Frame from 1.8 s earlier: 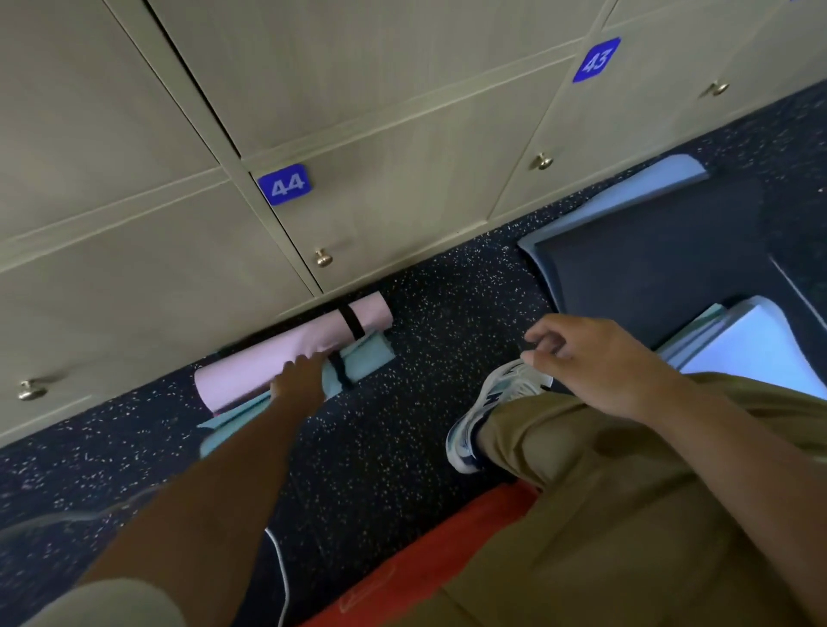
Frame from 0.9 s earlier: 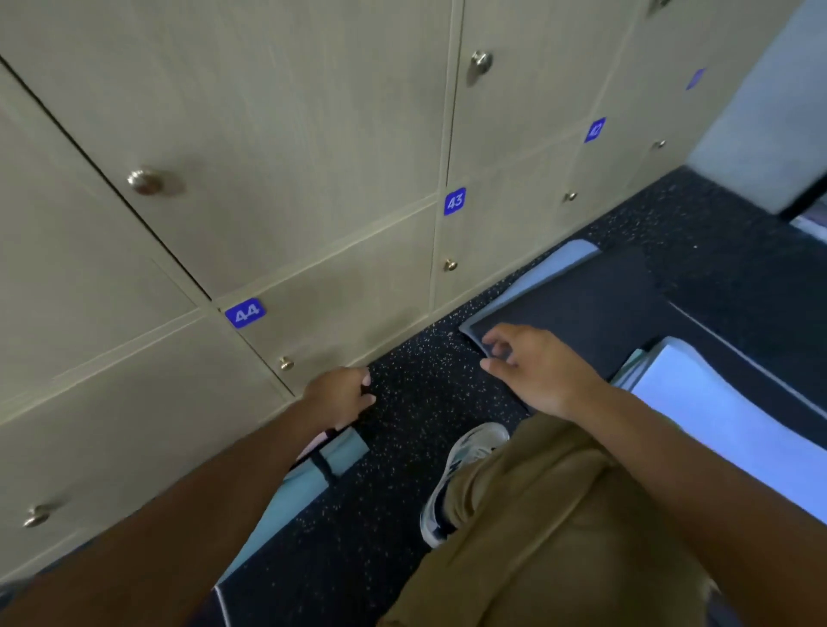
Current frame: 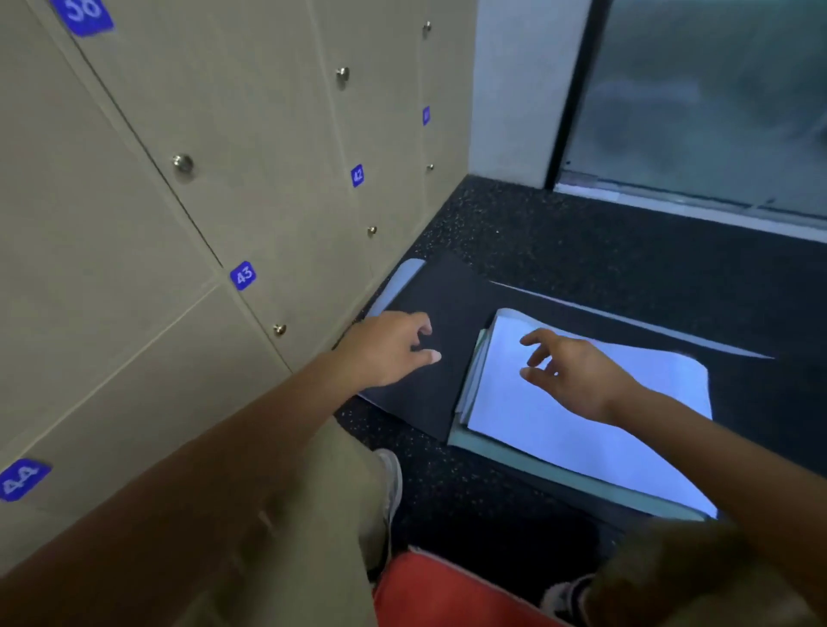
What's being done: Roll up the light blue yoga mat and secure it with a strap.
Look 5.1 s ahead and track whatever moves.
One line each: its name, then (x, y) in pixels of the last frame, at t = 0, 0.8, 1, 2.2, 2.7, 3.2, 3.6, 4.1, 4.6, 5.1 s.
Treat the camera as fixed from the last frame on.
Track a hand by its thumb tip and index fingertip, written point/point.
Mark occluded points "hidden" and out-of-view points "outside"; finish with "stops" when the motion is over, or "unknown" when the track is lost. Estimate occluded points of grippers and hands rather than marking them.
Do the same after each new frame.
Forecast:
light blue yoga mat with pink underside: (594, 420) (594, 420) (594, 420) (589, 356) (683, 334) (682, 298) (664, 268) (616, 305) (727, 351) hidden
left hand: (438, 355)/(427, 334) (484, 352)/(472, 341) (485, 365)/(472, 353) (504, 362)/(485, 356) (569, 368)/(556, 334) (603, 345)/(595, 352) (580, 305)/(590, 311) (533, 274)/(516, 248) (544, 304)/(532, 319) (572, 396)/(517, 390)
right hand: (522, 369)/(521, 343) (513, 428)/(517, 408) (507, 446)/(514, 414) (540, 416)/(534, 419) (663, 381)/(630, 375) (688, 343)/(682, 318) (623, 401)/(622, 376) (651, 343)/(651, 347) (634, 353)/(680, 360) (747, 476)/(736, 486)

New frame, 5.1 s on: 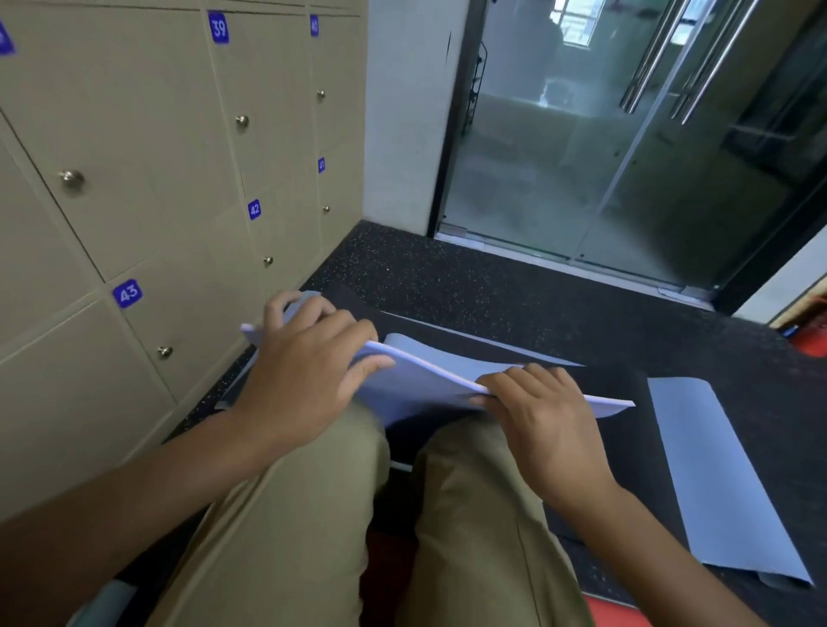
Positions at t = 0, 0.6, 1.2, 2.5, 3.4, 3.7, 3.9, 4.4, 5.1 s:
light blue yoga mat with pink underside: (426, 385) (372, 450) (375, 469) (393, 477) (390, 490) (391, 492) (389, 493) (383, 504) (386, 482)
left hand: (384, 341)/(356, 348) (313, 529)/(282, 552) (339, 539)/(311, 555) (343, 573)/(314, 571) outside outside outside outside (352, 602)/(311, 604)
right hand: (488, 385)/(487, 396) (482, 570)/(469, 557) (451, 556)/(455, 552) (438, 593)/(477, 568) outside/(493, 618) outside outside outside (447, 593)/(503, 609)

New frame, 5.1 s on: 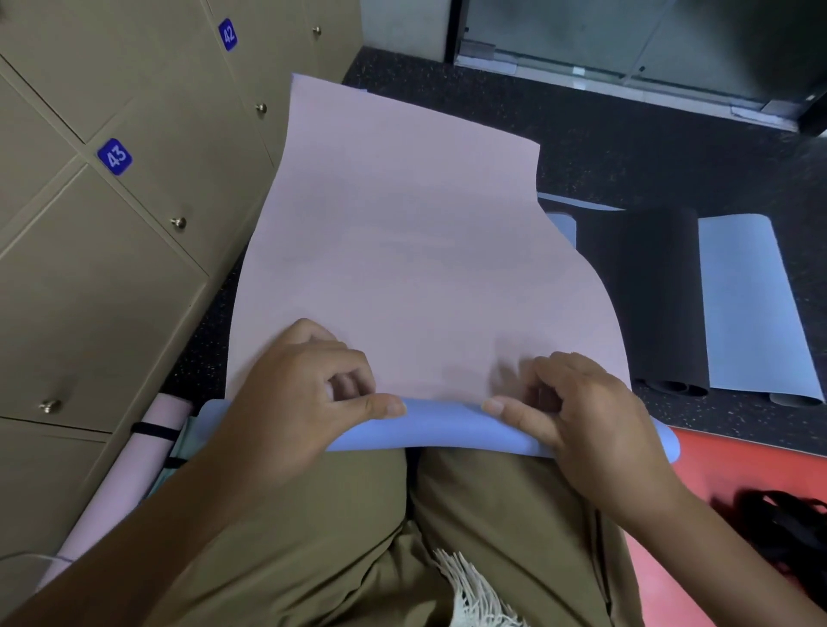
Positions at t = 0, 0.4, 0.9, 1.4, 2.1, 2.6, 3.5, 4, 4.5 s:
light blue yoga mat with pink underside: (426, 310) (424, 294) (417, 303) (430, 291) (425, 266) (421, 266) (420, 246) (425, 241) (430, 235)
left hand: (403, 410)/(366, 413) (404, 378)/(383, 382) (401, 404)/(369, 392) (409, 358)/(382, 361) (421, 334)/(411, 321) (427, 331)/(409, 315) (424, 322)/(413, 275) (434, 307)/(417, 270) (442, 263)/(433, 244)
right hand: (492, 401)/(545, 413) (480, 373)/(530, 378) (490, 374)/(525, 388) (494, 367)/(529, 363) (484, 314)/(524, 327) (506, 286)/(538, 312) (487, 276)/(505, 299) (502, 269)/(507, 280) (491, 274)/(497, 260)

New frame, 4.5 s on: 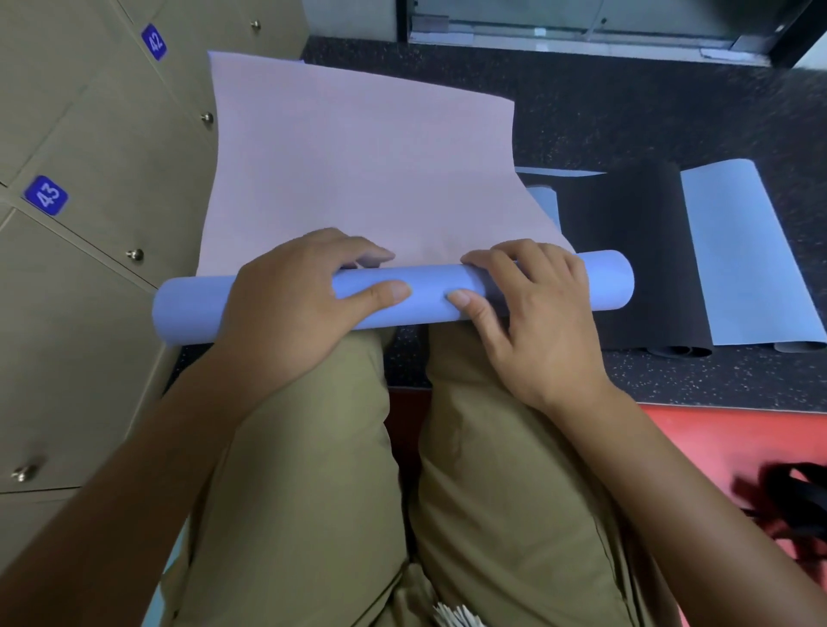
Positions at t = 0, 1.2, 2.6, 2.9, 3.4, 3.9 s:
light blue yoga mat with pink underside: (388, 246) (401, 231) (401, 214) (406, 210) (419, 207) (441, 441)
left hand: (405, 278)/(393, 254) (387, 216)/(374, 238) (408, 229)/(370, 200) (407, 251)/(362, 193) (411, 282)/(347, 187) (458, 568)/(351, 430)
right hand: (463, 281)/(470, 262) (460, 235)/(467, 219) (442, 179)/(472, 209) (438, 249)/(468, 193) (467, 258)/(516, 186) (513, 518)/(574, 401)

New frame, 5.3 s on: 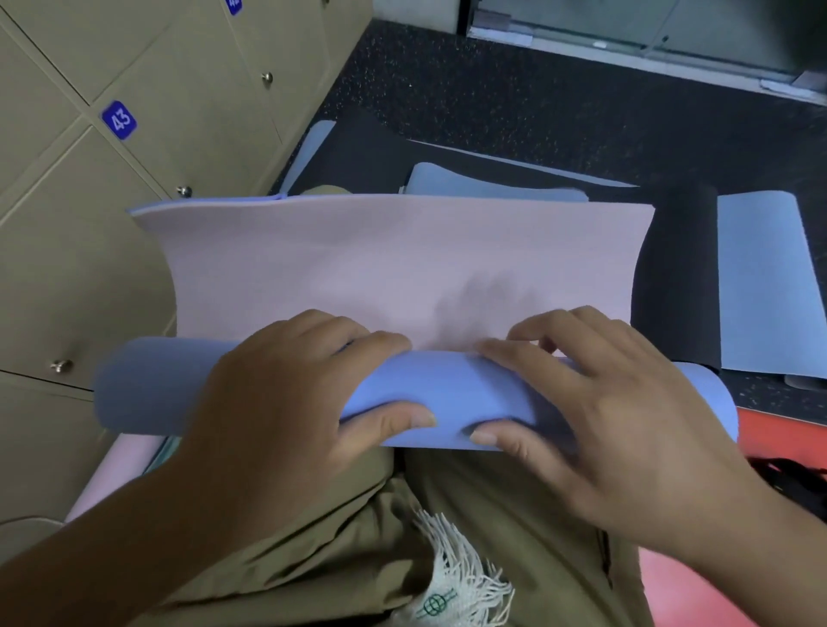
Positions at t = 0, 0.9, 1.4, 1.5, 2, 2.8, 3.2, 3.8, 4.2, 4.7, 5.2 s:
light blue yoga mat with pink underside: (416, 362) (420, 313) (423, 294) (423, 291) (420, 268) (425, 230) (430, 213) (429, 197) (450, 186) (583, 53) (516, 182)
left hand: (424, 398)/(396, 349) (427, 320)/(402, 277) (435, 262)/(410, 258) (432, 250)/(411, 246) (435, 293)/(414, 236) (440, 225)/(431, 195) (468, 259)/(439, 174) (461, 249)/(431, 176) (470, 226)/(437, 173) (563, 140)/(541, 43) (568, 278)/(496, 129)
right hand: (485, 410)/(490, 350) (483, 268)/(482, 298) (489, 291)/(498, 262) (492, 279)/(495, 258) (487, 217)/(481, 251) (507, 239)/(516, 206) (515, 187)/(517, 191) (561, 193)/(575, 170) (603, 188)/(659, 130) outside (513, 94)/outside

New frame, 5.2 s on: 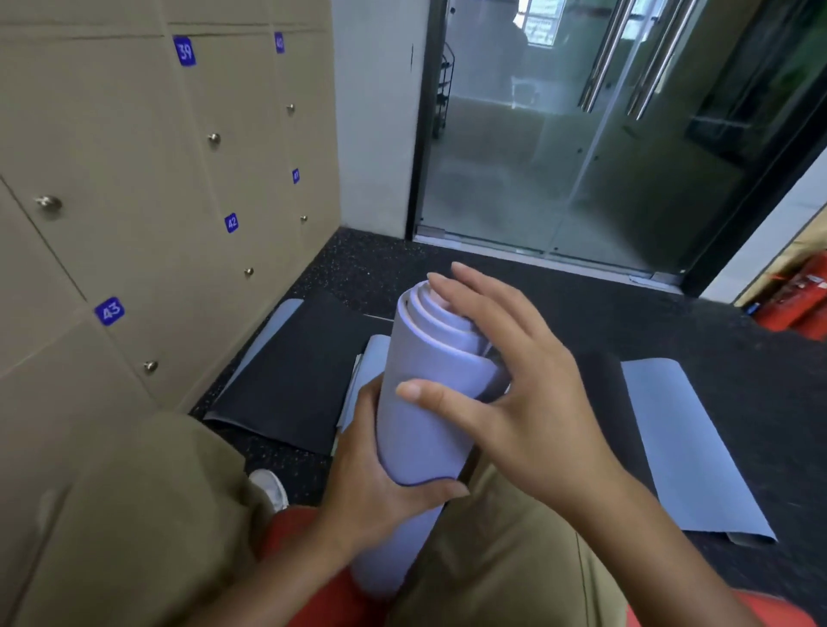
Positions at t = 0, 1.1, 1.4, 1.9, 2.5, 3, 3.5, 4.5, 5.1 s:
light blue yoga mat with pink underside: (420, 427) (431, 418) (482, 407) (463, 455) (481, 462) (487, 462) (489, 464) (480, 465) (472, 459)
black loop strap: hidden hidden hidden outside outside outside (724, 591) (682, 506) (634, 497)
left hand: (470, 489)/(410, 378) (488, 465)/(408, 369) (528, 462)/(477, 353) (591, 551)/(584, 417) (611, 536)/(582, 446) (610, 529)/(573, 452) (616, 528)/(582, 447) (612, 538)/(588, 448) (608, 538)/(585, 443)
right hand: (406, 390)/(432, 287) (446, 399)/(448, 314) (549, 385)/(561, 306) (645, 560)/(667, 442) outside outside (799, 575)/(753, 561) (642, 523)/(656, 457) (643, 527)/(614, 464)

